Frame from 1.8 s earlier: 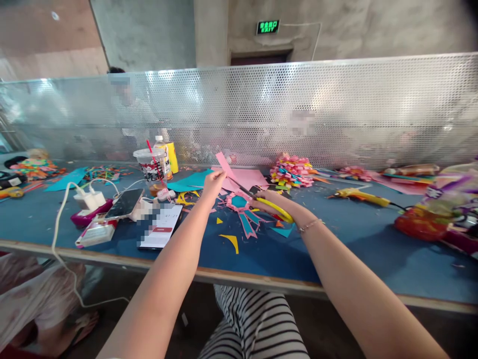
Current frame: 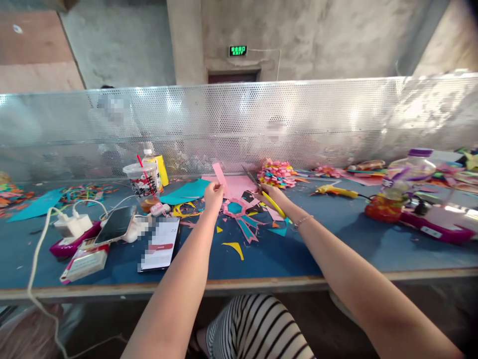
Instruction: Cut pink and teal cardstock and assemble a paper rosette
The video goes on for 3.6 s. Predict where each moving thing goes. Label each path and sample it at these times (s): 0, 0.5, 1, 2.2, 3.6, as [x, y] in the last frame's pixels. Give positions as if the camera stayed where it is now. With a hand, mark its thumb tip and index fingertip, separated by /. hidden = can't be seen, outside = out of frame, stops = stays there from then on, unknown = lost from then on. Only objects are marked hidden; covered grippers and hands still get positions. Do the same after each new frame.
yellow-handled scissors: [264, 194] [270, 198] [268, 201] [256, 201] [254, 203]
right hand: [256, 195]/[258, 195] [259, 199]/[261, 198] [259, 200]/[260, 196] [249, 205]/[247, 205] [249, 208]/[244, 206]

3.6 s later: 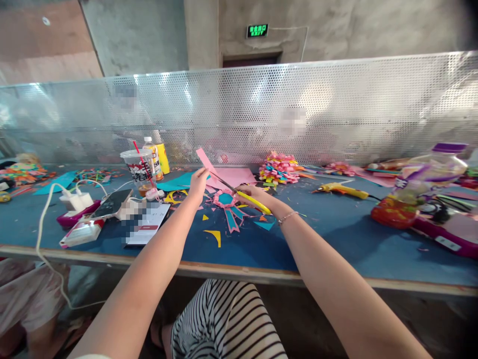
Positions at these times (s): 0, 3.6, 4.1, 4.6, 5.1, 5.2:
yellow-handled scissors: [241, 194] [262, 200] [260, 198] [263, 198] [263, 187] [261, 184]
pink cardstock strip: [206, 163] [228, 203] stops
teal cardstock sheet: [176, 182] [185, 179] [180, 177] [196, 152] [217, 170] [224, 182]
left hand: [209, 169]/[208, 174] [202, 192]/[197, 191] [195, 183]/[194, 173] [189, 176]/[191, 160] [205, 181]/[201, 174] [210, 190]/[207, 184]
right hand: [234, 199]/[232, 196] [261, 200]/[265, 198] [263, 204]/[266, 199] [262, 201]/[269, 197] [263, 192]/[271, 182] [262, 190]/[269, 179]

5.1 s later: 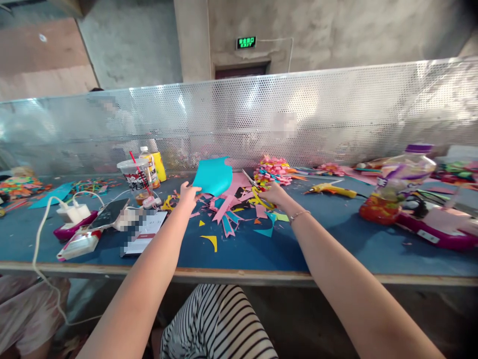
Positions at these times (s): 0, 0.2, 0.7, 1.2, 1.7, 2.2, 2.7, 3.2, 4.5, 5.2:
yellow-handled scissors: [256, 190] [255, 188] [256, 186] [257, 185] [253, 186] [253, 186] [249, 194] stops
teal cardstock sheet: [212, 177] [219, 187] [214, 188] [206, 189] [204, 185] [201, 157] [187, 149] [196, 147] stops
left hand: [201, 187]/[196, 181] [206, 196]/[203, 190] [206, 197]/[201, 194] [200, 190]/[198, 190] [206, 198]/[204, 195] [203, 185]/[201, 181] [205, 184]/[196, 175] [208, 185]/[199, 176] [209, 184]/[201, 173] [210, 184]/[202, 173]

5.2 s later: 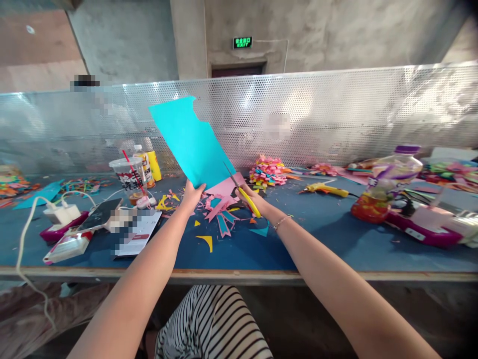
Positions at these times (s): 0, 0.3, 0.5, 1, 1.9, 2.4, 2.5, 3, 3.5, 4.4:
teal cardstock sheet: [191, 144] [191, 143] [191, 143] [191, 143] [190, 142] [198, 144] [199, 144] [198, 142] [200, 141] [206, 145]
left hand: [205, 183]/[197, 173] [206, 183]/[198, 173] [205, 183]/[197, 173] [206, 183]/[198, 173] [205, 183]/[197, 172] [208, 185]/[201, 174] [209, 185]/[202, 175] [210, 184]/[203, 174] [210, 185]/[204, 174] [215, 187]/[210, 178]

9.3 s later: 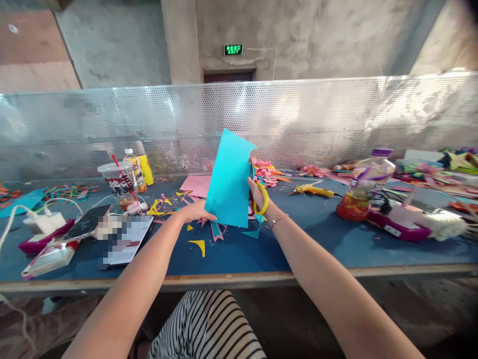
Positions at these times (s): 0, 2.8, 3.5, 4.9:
yellow-handled scissors: [255, 189] [244, 197] [238, 195] [259, 178]
teal cardstock sheet: [231, 181] [181, 187] [179, 191] [179, 191]
teal cardstock strip: hidden hidden [206, 195] [228, 197]
left hand: [219, 219]/[219, 212] [194, 193]/[185, 183] [206, 198]/[205, 194] [219, 205]/[217, 207]
right hand: [248, 177]/[248, 191] [242, 204]/[244, 197] [233, 201]/[236, 193] [240, 181]/[247, 184]

